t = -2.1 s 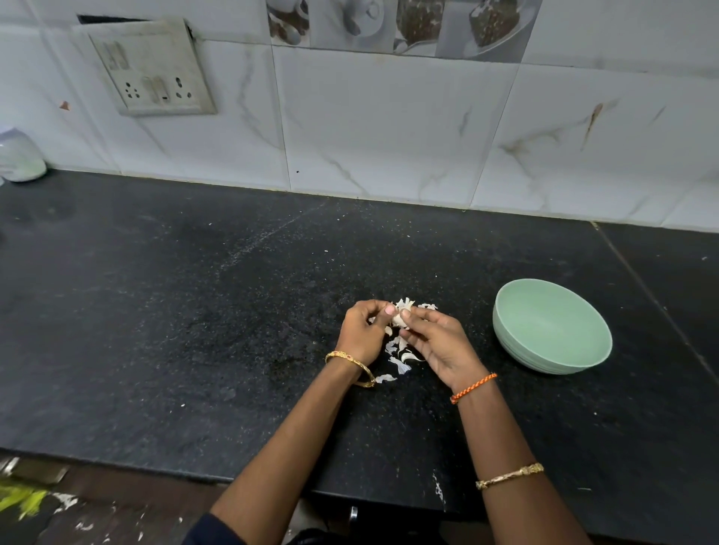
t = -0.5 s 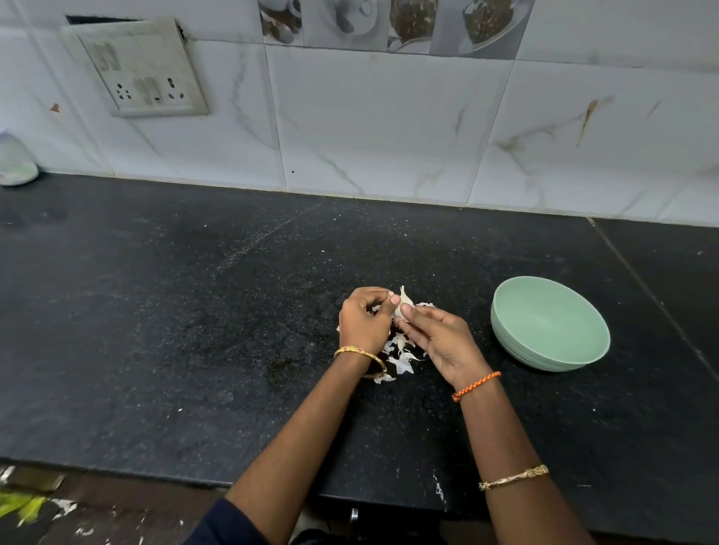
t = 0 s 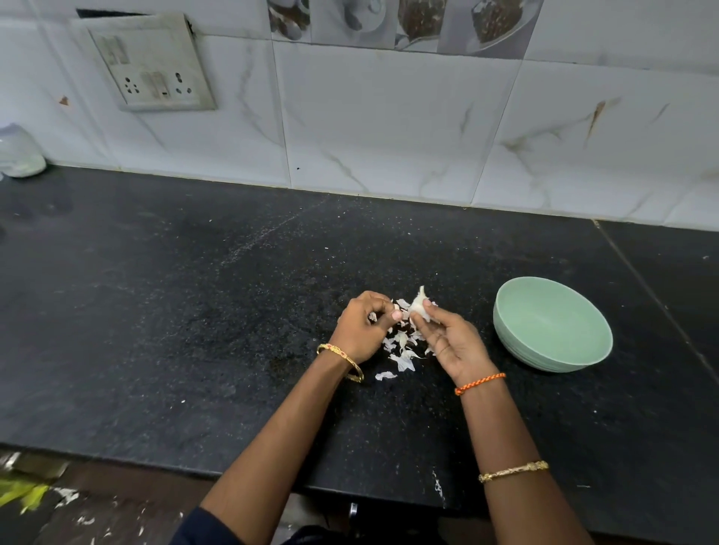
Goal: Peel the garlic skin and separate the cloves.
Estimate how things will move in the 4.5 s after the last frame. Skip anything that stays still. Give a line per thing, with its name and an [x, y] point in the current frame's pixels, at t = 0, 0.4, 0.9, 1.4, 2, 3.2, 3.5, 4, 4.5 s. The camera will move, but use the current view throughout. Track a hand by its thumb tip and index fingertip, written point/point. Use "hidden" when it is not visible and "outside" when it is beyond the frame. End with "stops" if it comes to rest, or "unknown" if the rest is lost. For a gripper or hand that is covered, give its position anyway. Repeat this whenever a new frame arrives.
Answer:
white garlic bulb: [419, 306] [406, 311] [404, 327] [395, 329] [391, 326] [397, 329] [392, 323] [365, 307] [391, 318]
left hand: [398, 312]/[397, 321] [408, 321]/[405, 306] [412, 340]/[408, 327] [397, 338]/[403, 331] [387, 337]/[400, 328] [394, 333]/[398, 327] [389, 323]/[391, 321] [366, 319]/[366, 310] [394, 324]/[399, 325]
right hand: [418, 307]/[416, 305] [409, 315]/[407, 308] [410, 335]/[409, 333] [397, 343]/[401, 333] [400, 334]/[401, 318] [399, 330]/[400, 322] [400, 332]/[402, 317] [429, 312]/[427, 303] [390, 316]/[390, 310]

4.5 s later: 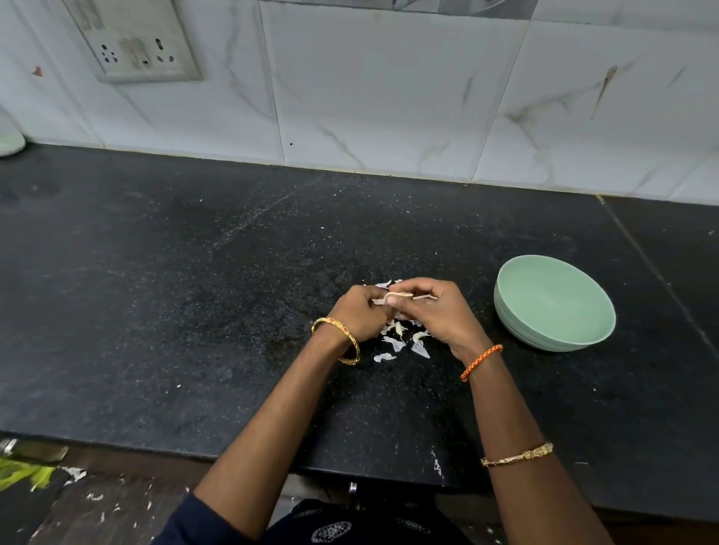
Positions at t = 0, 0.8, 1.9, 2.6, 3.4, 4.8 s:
white garlic bulb: [390, 299] [398, 298] [400, 298] [427, 303] hidden hidden
left hand: [393, 305]/[398, 306] [396, 296]/[402, 306] [364, 296]/[374, 282] [388, 308]/[395, 295] [378, 301]/[378, 302] [398, 314]/[392, 318]
right hand: [389, 297]/[389, 291] [407, 289]/[403, 288] [406, 304]/[403, 289] [421, 292]/[417, 279] [396, 335]/[394, 320] [402, 320]/[398, 311]

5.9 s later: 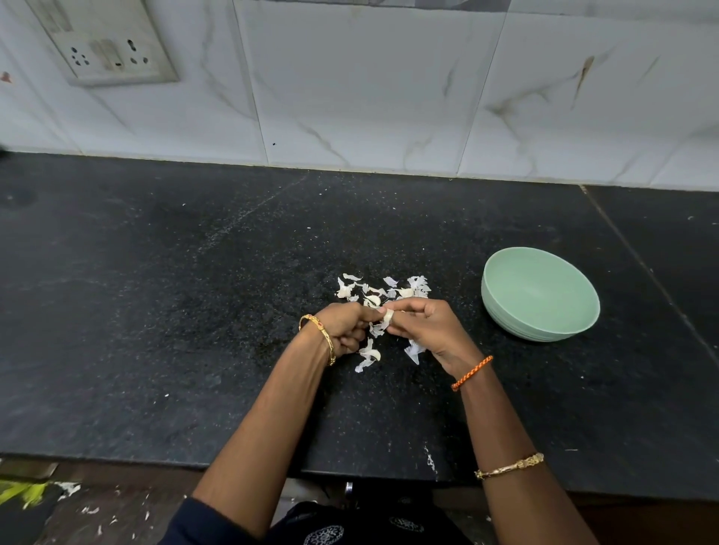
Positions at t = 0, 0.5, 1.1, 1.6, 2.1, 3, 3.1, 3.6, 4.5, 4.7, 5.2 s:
small cluster of garlic cloves: [372, 300] [372, 300] [377, 294] [381, 289] [392, 293] [401, 303] [403, 302] [398, 306] hidden hidden [401, 307]
left hand: [383, 315]/[371, 317] [377, 322]/[380, 317] [373, 300]/[378, 300] [382, 292]/[387, 294] [389, 295]/[390, 292] [399, 306]/[399, 306] [399, 306]/[400, 305] [399, 315]/[398, 311] [384, 320]/[388, 318] [390, 317]/[393, 314] [397, 312]/[401, 310]
right hand: [384, 316]/[382, 308] [384, 318]/[382, 316] [425, 315]/[397, 295] [397, 286]/[395, 277] [397, 300]/[395, 286] [403, 299]/[401, 300] [409, 299]/[408, 298] [396, 310]/[400, 310] [389, 309]/[395, 320] [394, 307]/[400, 317] [407, 301]/[405, 304]

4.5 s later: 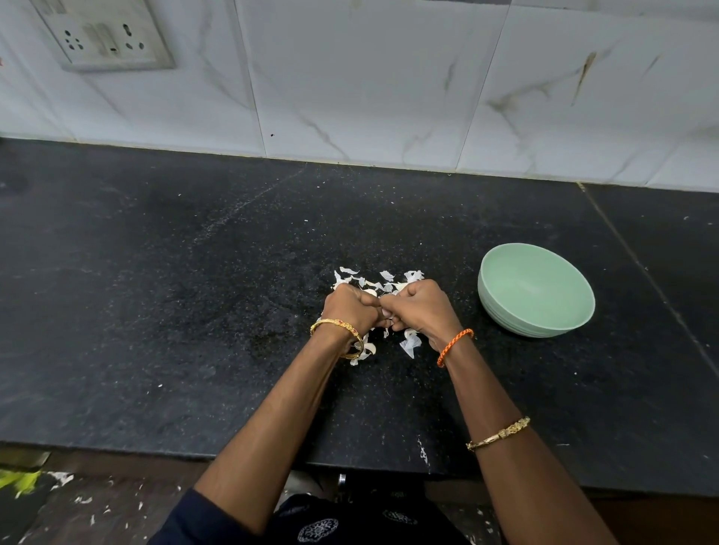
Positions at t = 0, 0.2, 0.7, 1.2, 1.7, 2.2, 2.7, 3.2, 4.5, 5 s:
small cluster of garlic cloves: hidden hidden [397, 301] [384, 301] [382, 301] [379, 301] [381, 297] [374, 306] hidden hidden
left hand: [380, 314]/[384, 312] [386, 311]/[389, 308] [394, 306]/[397, 304] [385, 302]/[385, 306] [378, 303]/[378, 308] [374, 305]/[378, 307] [381, 294]/[381, 294] [378, 300]/[376, 300] [339, 282]/[321, 264] [352, 282]/[353, 278]
right hand: [385, 303]/[392, 314] [391, 302]/[396, 311] [403, 295]/[402, 298] [385, 308]/[384, 304] [377, 308]/[382, 316] [383, 308]/[384, 306] [381, 302]/[380, 295] [376, 311]/[378, 303] [409, 284]/[422, 264] [394, 289]/[397, 289]

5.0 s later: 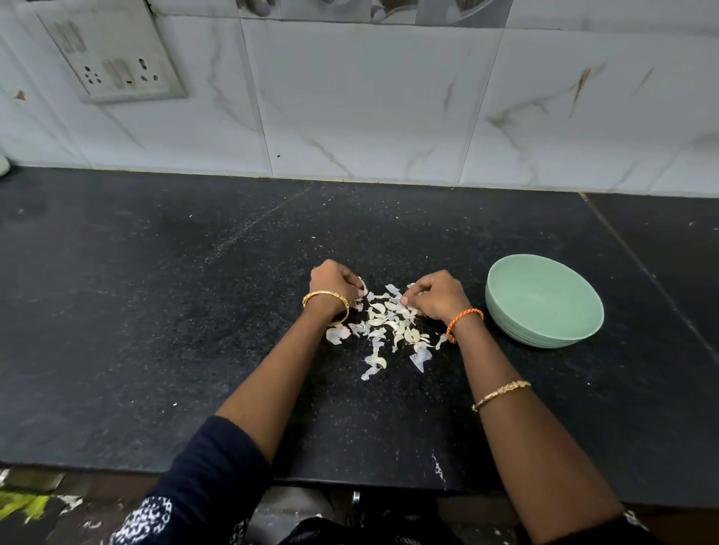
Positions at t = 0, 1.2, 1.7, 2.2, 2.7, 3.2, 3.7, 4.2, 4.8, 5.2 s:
garlic piece with thin stem: hidden hidden [422, 317] [398, 285] [399, 296] [397, 296] hidden hidden hidden hidden
left hand: [360, 296]/[361, 292] [387, 293]/[389, 293] [387, 284]/[392, 287] [404, 285]/[400, 289] [394, 292]/[395, 296] [389, 301]/[391, 306] [369, 305]/[366, 302] [362, 311]/[356, 309] [374, 281]/[366, 294] [383, 277]/[396, 276]
right hand: [402, 302]/[405, 301] [436, 279]/[429, 284] [424, 317]/[419, 316] [404, 289]/[399, 283] [394, 292]/[397, 295] [401, 297]/[399, 299] [416, 310]/[412, 307] [429, 301]/[420, 307] [397, 292]/[403, 291] [410, 296]/[416, 293]

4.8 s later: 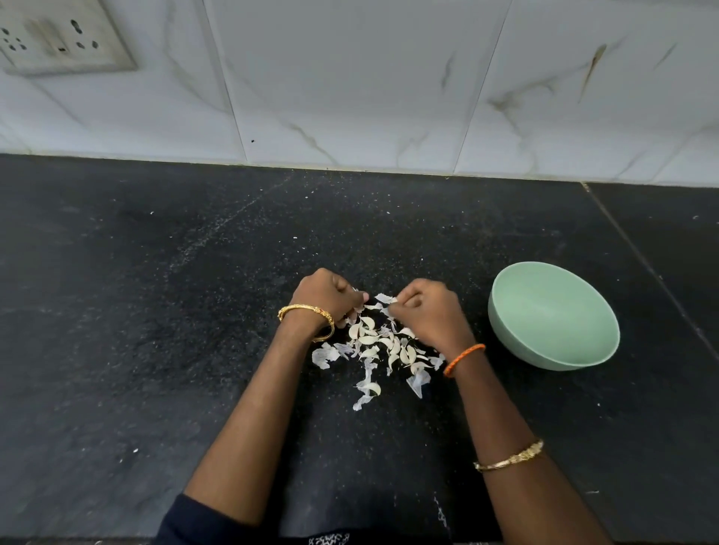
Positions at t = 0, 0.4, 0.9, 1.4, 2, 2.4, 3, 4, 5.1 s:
garlic clove: hidden hidden hidden hidden [408, 348] [419, 333] [398, 368] [407, 328] [403, 322]
left hand: [364, 294]/[356, 309] [374, 289]/[389, 287] [396, 315]/[394, 309] [368, 309]/[374, 302] [393, 357]/[389, 345] [366, 333]/[371, 329] [376, 389]/[371, 369] [400, 329]/[399, 331] [394, 314]/[398, 319]
right hand: [390, 307]/[397, 304] [405, 308]/[411, 305] [405, 310]/[406, 311] [398, 353]/[404, 342] [419, 351]/[407, 340] [423, 340]/[423, 329] [410, 365]/[397, 363] [400, 337]/[399, 323] [405, 326]/[403, 317]

